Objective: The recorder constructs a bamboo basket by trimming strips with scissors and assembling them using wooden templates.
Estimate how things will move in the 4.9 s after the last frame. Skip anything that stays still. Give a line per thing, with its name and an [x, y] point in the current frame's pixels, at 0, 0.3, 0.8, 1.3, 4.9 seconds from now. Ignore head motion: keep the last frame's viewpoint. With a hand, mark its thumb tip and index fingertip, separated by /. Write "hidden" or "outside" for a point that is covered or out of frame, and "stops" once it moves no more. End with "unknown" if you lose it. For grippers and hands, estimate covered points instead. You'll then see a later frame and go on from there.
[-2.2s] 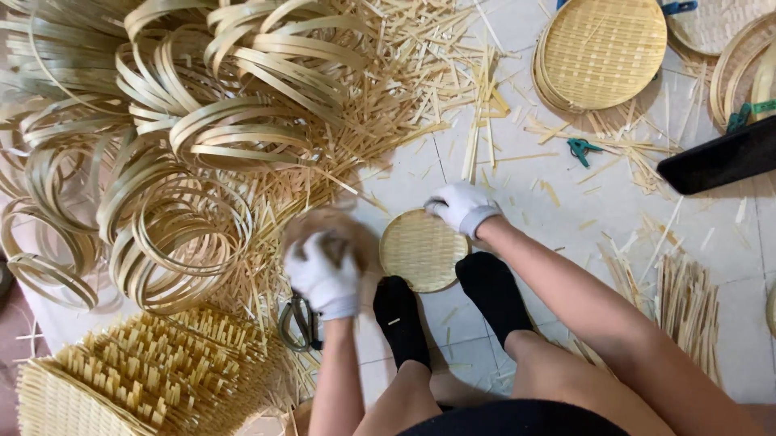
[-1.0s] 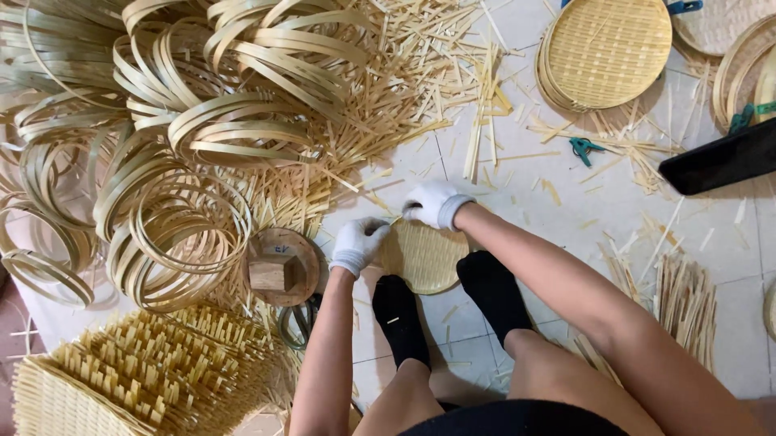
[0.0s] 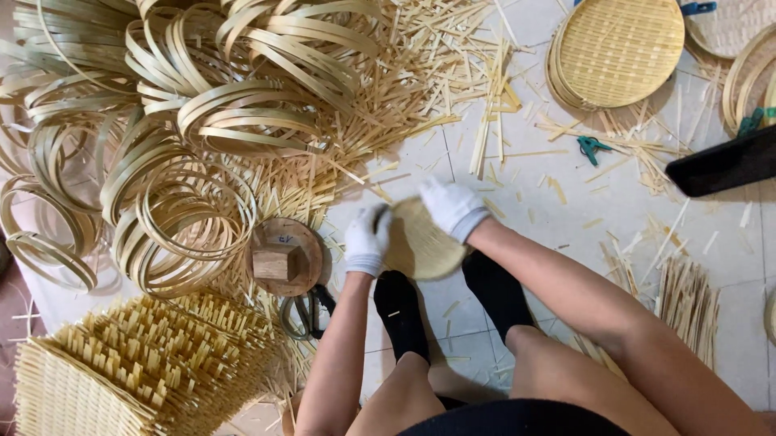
square woven bamboo mat: [73, 392] [73, 392] [73, 392] [73, 392] outside
left hand: [391, 218]/[389, 212] [386, 223]/[384, 220] [384, 241]/[380, 238] [380, 239]/[378, 236] outside
right hand: [431, 199]/[429, 194] [433, 217]/[439, 209] [429, 218]/[436, 207] [420, 207]/[428, 200] [549, 176]/[550, 161]

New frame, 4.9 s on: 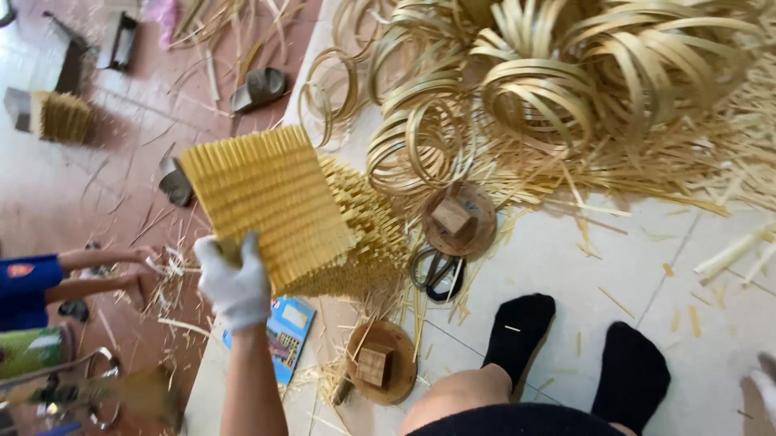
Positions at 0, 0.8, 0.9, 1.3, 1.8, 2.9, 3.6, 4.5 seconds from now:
small round wooden template with block handle: [460, 219] [460, 219] [460, 219] [460, 219] [460, 219] [494, 225] [600, 299] [465, 243]
square woven bamboo mat: [267, 208] [621, 296] [634, 302] [634, 297] [640, 299] [587, 304] [576, 299] [582, 309]
square woven bamboo mat: [264, 206] [603, 293] [613, 298] [603, 291] [453, 180] [306, 205] stops
left hand: [251, 234]/[230, 243] [569, 293]/[541, 231] [615, 328]/[600, 252] [640, 352]/[623, 264] [545, 309]/[555, 272] [507, 240]/[498, 199] [598, 326]/[621, 268] [478, 258]/[457, 208]
right hand: [745, 365]/[760, 354] [686, 333]/[683, 309] [676, 328]/[679, 307] [630, 323]/[650, 286] [701, 356]/[709, 323] [647, 328]/[637, 320] [637, 328]/[642, 327] [646, 342]/[641, 328]

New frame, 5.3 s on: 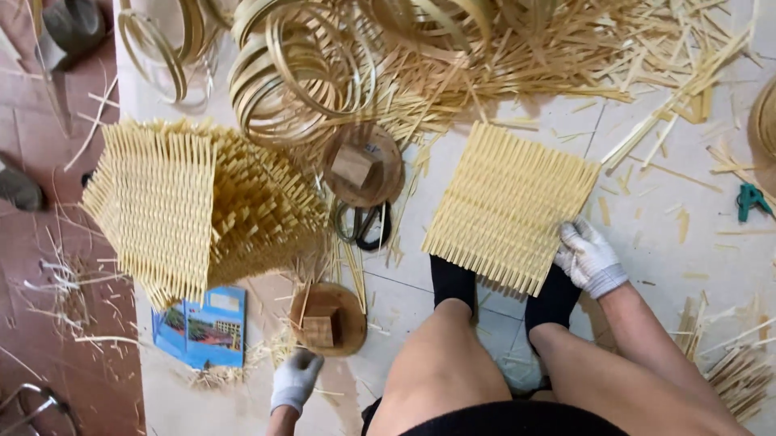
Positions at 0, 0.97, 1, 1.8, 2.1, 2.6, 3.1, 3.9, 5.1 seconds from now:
large round wooden template with gray underside: [327, 320] [513, 213] [513, 213] [521, 208] [521, 206] [521, 209] [521, 215] [533, 226] hidden
square woven bamboo mat: [512, 208] [502, 214] [501, 214] [503, 212] [504, 211] [503, 210] [521, 213] [525, 217] [536, 211]
left hand: [326, 363]/[320, 360] [520, 235]/[495, 191] [524, 235]/[502, 191] [518, 237]/[512, 180] [520, 236]/[512, 177] [520, 236]/[509, 180] [519, 240]/[507, 181] [461, 217]/[466, 213] [496, 217]/[506, 196]
right hand: [564, 226]/[558, 212] [563, 229]/[560, 222] [562, 229]/[559, 222] [561, 227]/[560, 221] [561, 228]/[559, 222] [559, 227]/[558, 221] [543, 227]/[536, 217] [573, 239]/[558, 212] [575, 233]/[550, 224]

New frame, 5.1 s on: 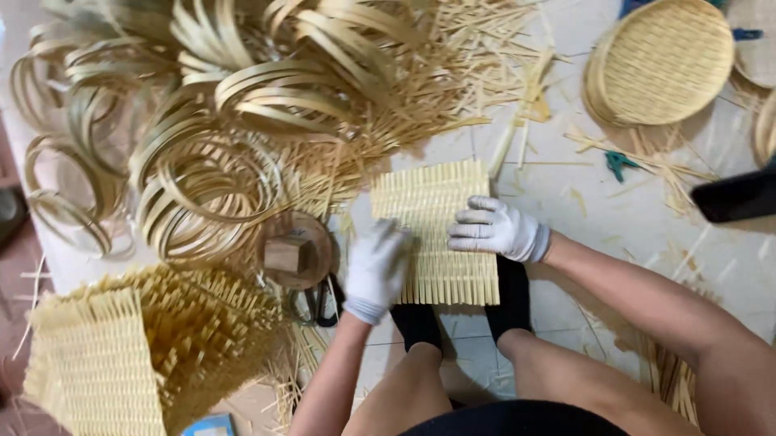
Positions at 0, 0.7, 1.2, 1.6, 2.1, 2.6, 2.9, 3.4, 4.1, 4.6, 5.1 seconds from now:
small round wooden template with block handle: [295, 249] [295, 249] [295, 249] [295, 249] [295, 249] [295, 249] [295, 249] [295, 249] [295, 249] [301, 254] [432, 228]
large round wooden template with gray underside: hidden hidden hidden hidden hidden hidden hidden [431, 235] [314, 422] [328, 376] [328, 376]
square woven bamboo mat: [434, 234] [437, 222] [442, 222] [446, 222] [432, 218] [435, 225] [443, 227] [547, 120] [440, 220] [434, 233] [429, 227]
left hand: [401, 252]/[401, 231] [401, 252]/[412, 214] [433, 265]/[431, 225] [426, 265]/[435, 225] [412, 279]/[429, 227] [413, 287]/[432, 235] [406, 266]/[422, 240] [403, 249]/[397, 237] [305, 386]/[303, 371] [321, 255]/[271, 233] [441, 255]/[419, 200]
right hand: [476, 239]/[451, 240] [482, 229]/[458, 215] [483, 227]/[488, 211] [487, 227]/[501, 194] [468, 277]/[454, 224] [486, 243]/[458, 224] [499, 233]/[464, 219] [610, 148]/[594, 135] [487, 217]/[480, 205] [473, 229]/[465, 217] [473, 226]/[470, 218]

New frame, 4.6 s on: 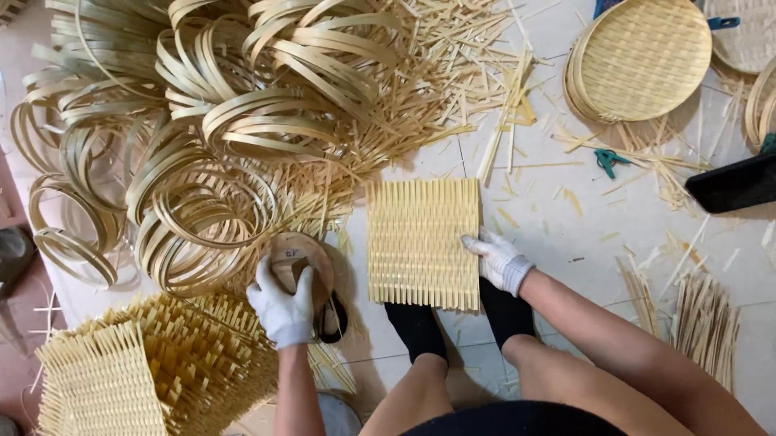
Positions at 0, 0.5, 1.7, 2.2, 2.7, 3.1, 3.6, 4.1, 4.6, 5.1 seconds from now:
small round wooden template with block handle: [297, 272] [422, 240] [422, 239] [421, 238] [420, 238] [421, 238] [420, 238] [420, 238] hidden hidden
square woven bamboo mat: [423, 245] [420, 238] [416, 234] [415, 234] [414, 234] [415, 233] [414, 234] [418, 226] stops
left hand: [315, 273]/[265, 255] [432, 266]/[406, 213] [427, 262]/[404, 220] [430, 261]/[403, 220] [430, 262]/[404, 219] [429, 262]/[402, 210] [428, 260]/[403, 210] [405, 263]/[384, 218] [398, 250]/[404, 227] [422, 285]/[428, 236]
right hand: [466, 237]/[458, 225] [467, 233]/[465, 225] [464, 232]/[460, 225] [475, 215]/[461, 221] [464, 231]/[458, 224] [464, 229]/[458, 223] [464, 230]/[458, 224] [445, 237]/[437, 215] [453, 233]/[428, 235] [469, 271]/[443, 224]

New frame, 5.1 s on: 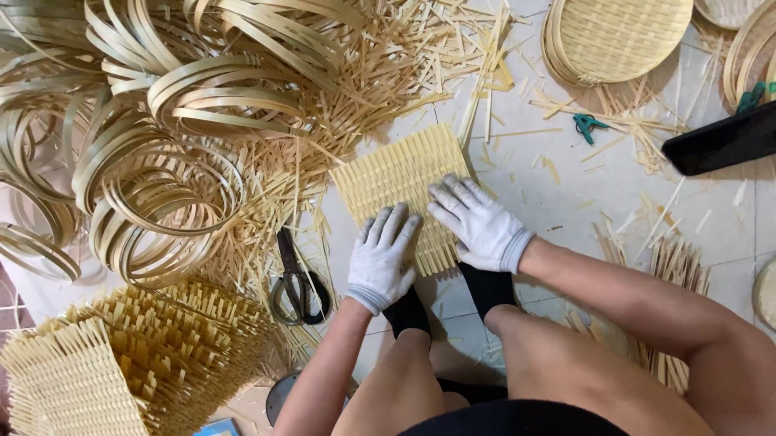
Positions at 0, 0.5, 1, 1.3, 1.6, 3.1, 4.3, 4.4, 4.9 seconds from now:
left hand: [410, 267]/[415, 215] [407, 255]/[415, 215] [407, 258]/[418, 217] [399, 251]/[411, 206] [393, 200]/[373, 156] [402, 215]/[391, 184] [409, 219]/[393, 183] [408, 219]/[395, 188] [375, 268]/[375, 269]
right hand: [458, 250]/[431, 202] [457, 244]/[432, 203] [455, 196]/[431, 166] [436, 215]/[423, 140] [440, 217]/[429, 138] [439, 215]/[460, 158] [428, 241]/[401, 169] [431, 234]/[397, 168] [433, 229]/[395, 168]

